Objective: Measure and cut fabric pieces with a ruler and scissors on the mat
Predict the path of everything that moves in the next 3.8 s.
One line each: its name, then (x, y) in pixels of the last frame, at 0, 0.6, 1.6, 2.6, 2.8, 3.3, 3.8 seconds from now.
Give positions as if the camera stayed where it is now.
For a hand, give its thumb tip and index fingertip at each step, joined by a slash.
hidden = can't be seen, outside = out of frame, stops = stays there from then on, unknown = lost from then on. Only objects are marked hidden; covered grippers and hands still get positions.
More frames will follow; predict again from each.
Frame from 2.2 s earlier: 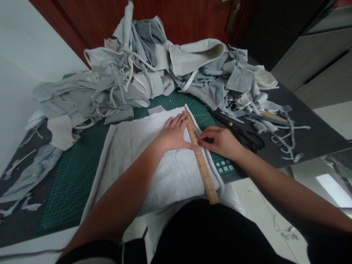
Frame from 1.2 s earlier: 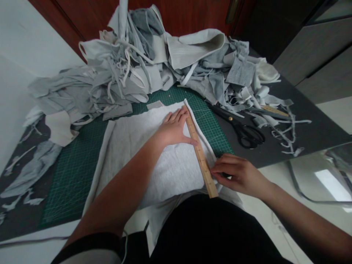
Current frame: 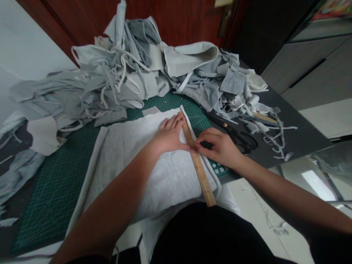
light gray fabric panel with curled edges: (145, 164) (145, 164) (145, 164) (158, 147) (158, 149) (149, 151) (141, 153)
left hand: (194, 150)/(186, 118) (193, 149)/(187, 120) (193, 140)/(187, 119) (194, 131)/(188, 115) (178, 136)/(172, 119) (122, 145)/(119, 135) (206, 148)/(202, 130)
right hand: (198, 147)/(197, 147) (199, 149)/(199, 149) (196, 140)/(195, 143) (191, 115)/(187, 114) stops

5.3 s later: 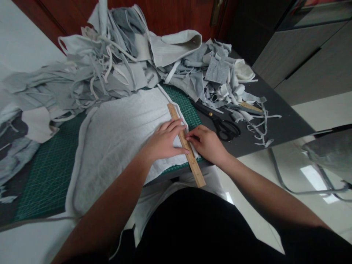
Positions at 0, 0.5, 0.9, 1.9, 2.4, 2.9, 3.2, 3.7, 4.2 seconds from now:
wooden ruler: (185, 143) (185, 143) (185, 142) (181, 158) (178, 159) (162, 156) (162, 159) (166, 156) (149, 147)
light gray fabric panel with curled edges: (131, 142) (131, 142) (131, 142) (131, 142) (131, 142) (124, 144) (127, 145) (129, 142) (128, 142)
left hand: (188, 153)/(186, 128) (188, 153)/(186, 128) (188, 152)/(186, 127) (180, 140)/(179, 139) (176, 139)/(176, 137) (158, 138)/(162, 135) (171, 150)/(173, 145) (175, 142)/(176, 136) (151, 125)/(150, 120)
right hand: (190, 138)/(186, 139) (192, 147)/(191, 149) (191, 146)/(192, 148) (163, 83)/(162, 83) (168, 116)/(165, 113) (185, 150)/(180, 142) (199, 148)/(195, 141) (189, 156)/(183, 151) (184, 155)/(179, 147)

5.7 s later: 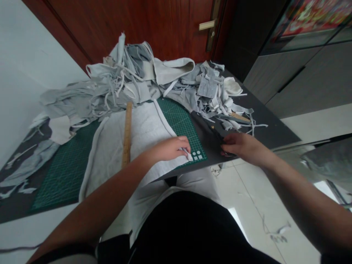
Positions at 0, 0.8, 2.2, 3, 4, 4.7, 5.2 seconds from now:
light gray fabric panel with curled edges: (135, 144) (145, 142) stops
black tailor scissors: (218, 135) (225, 197) (227, 185) (225, 183) (216, 178) (216, 175) (212, 173)
left hand: (187, 154)/(190, 156) (187, 148)/(193, 146) (184, 156)/(203, 142) (188, 162)/(203, 141) (192, 161)/(189, 148) (184, 155)/(189, 154) (188, 157)/(190, 158)
right hand: (218, 147)/(221, 147) (234, 231)/(238, 226) (240, 202)/(239, 210) (238, 197)/(236, 205) (219, 195)/(228, 198) (221, 188)/(226, 196) (214, 188)/(223, 192)

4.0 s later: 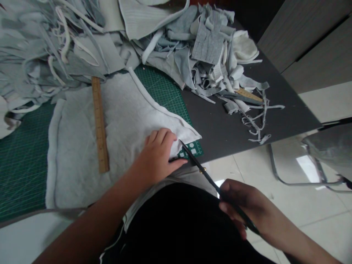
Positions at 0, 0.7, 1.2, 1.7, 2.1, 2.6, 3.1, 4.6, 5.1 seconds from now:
black tailor scissors: (213, 184) (213, 182) (208, 179) (207, 181) (206, 181) (206, 179) (209, 183) (192, 174) (190, 173)
left hand: (183, 158)/(178, 141) (172, 151)/(178, 150) (177, 154)/(180, 155) (175, 156)/(181, 145) (184, 163)/(194, 147) (176, 156)/(179, 153) (179, 161)/(183, 159) (177, 164)/(181, 169) (176, 167)/(180, 172)
right hand: (216, 210)/(226, 206) (219, 205)/(224, 205) (210, 204)/(221, 201) (206, 208)/(219, 203) (206, 208)/(217, 203) (207, 206)/(216, 199) (210, 211)/(221, 205) (192, 199)/(203, 193) (187, 197)/(200, 193)

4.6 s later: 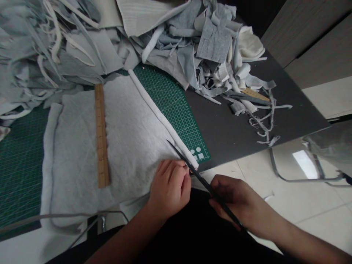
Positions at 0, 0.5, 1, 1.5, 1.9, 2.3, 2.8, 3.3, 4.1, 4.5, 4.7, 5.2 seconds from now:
light gray fabric panel with curled edges: (113, 148) (112, 147) (112, 147) (110, 149) (109, 150) (109, 151) (110, 150) (106, 153) (101, 153) (97, 155) (95, 155) (91, 156)
black tailor scissors: (202, 180) (199, 180) (198, 180) (197, 176) (196, 174) (197, 177) (200, 182) (200, 182) (191, 173) (192, 173) (190, 171) (188, 169)
left hand: (185, 171)/(190, 177) (184, 174)/(189, 180) (181, 172)/(178, 159) (180, 172)/(182, 164) (177, 156)/(182, 145) (187, 154)/(190, 157) (191, 155)/(198, 155) (197, 157)/(203, 160) (196, 154)/(204, 158) (195, 155)/(204, 160) (196, 156)/(204, 162) (195, 156)/(203, 163)
right hand: (204, 210)/(215, 202) (199, 208)/(212, 201) (201, 211)/(210, 201) (200, 204)/(209, 196) (202, 201)/(209, 195) (203, 204)/(208, 199) (199, 205)/(207, 199) (194, 202)/(202, 194) (190, 195)/(197, 192) (193, 189)/(197, 187) (192, 187)/(203, 188) (194, 184)/(201, 185)

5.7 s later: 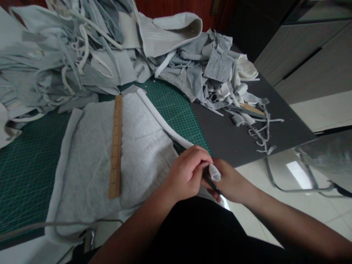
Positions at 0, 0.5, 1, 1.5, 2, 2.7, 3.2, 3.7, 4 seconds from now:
black tailor scissors: (195, 166) (191, 161) (189, 159) (183, 152) (181, 150) (176, 145) (171, 143) stops
left hand: (205, 162)/(214, 168) (204, 159)/(211, 162) (177, 160)/(172, 144) (178, 162)/(173, 145) (167, 157)/(165, 142) (164, 158)/(171, 145) (165, 157)/(170, 145) (169, 157)/(166, 143) (159, 146)/(157, 138)
right hand: (201, 181)/(212, 187) (199, 176)/(205, 180) (197, 178)/(201, 174) (194, 169)/(197, 169) (188, 168)/(195, 168) (183, 162)/(188, 159) (180, 157)/(184, 158) (170, 160)/(179, 159) (176, 160)/(180, 160)

